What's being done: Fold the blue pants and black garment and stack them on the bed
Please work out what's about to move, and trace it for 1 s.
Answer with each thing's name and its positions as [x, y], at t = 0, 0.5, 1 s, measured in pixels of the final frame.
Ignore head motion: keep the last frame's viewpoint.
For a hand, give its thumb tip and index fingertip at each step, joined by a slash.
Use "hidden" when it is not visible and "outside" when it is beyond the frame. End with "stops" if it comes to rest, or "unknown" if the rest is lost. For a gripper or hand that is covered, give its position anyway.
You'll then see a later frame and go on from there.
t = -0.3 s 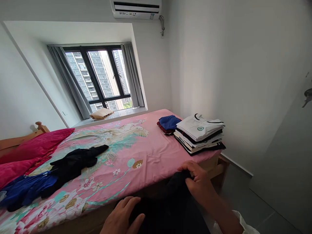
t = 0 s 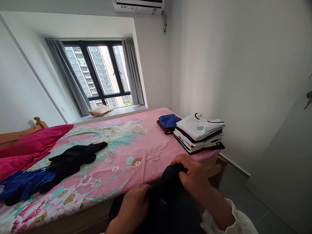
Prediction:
black garment: [166, 205] [148, 191] [136, 200]
left hand: [143, 199]/[151, 188] [113, 168]/[121, 162] [134, 156]/[140, 151]
right hand: [185, 173]/[173, 166] [189, 145]/[178, 141] [160, 181]/[153, 159]

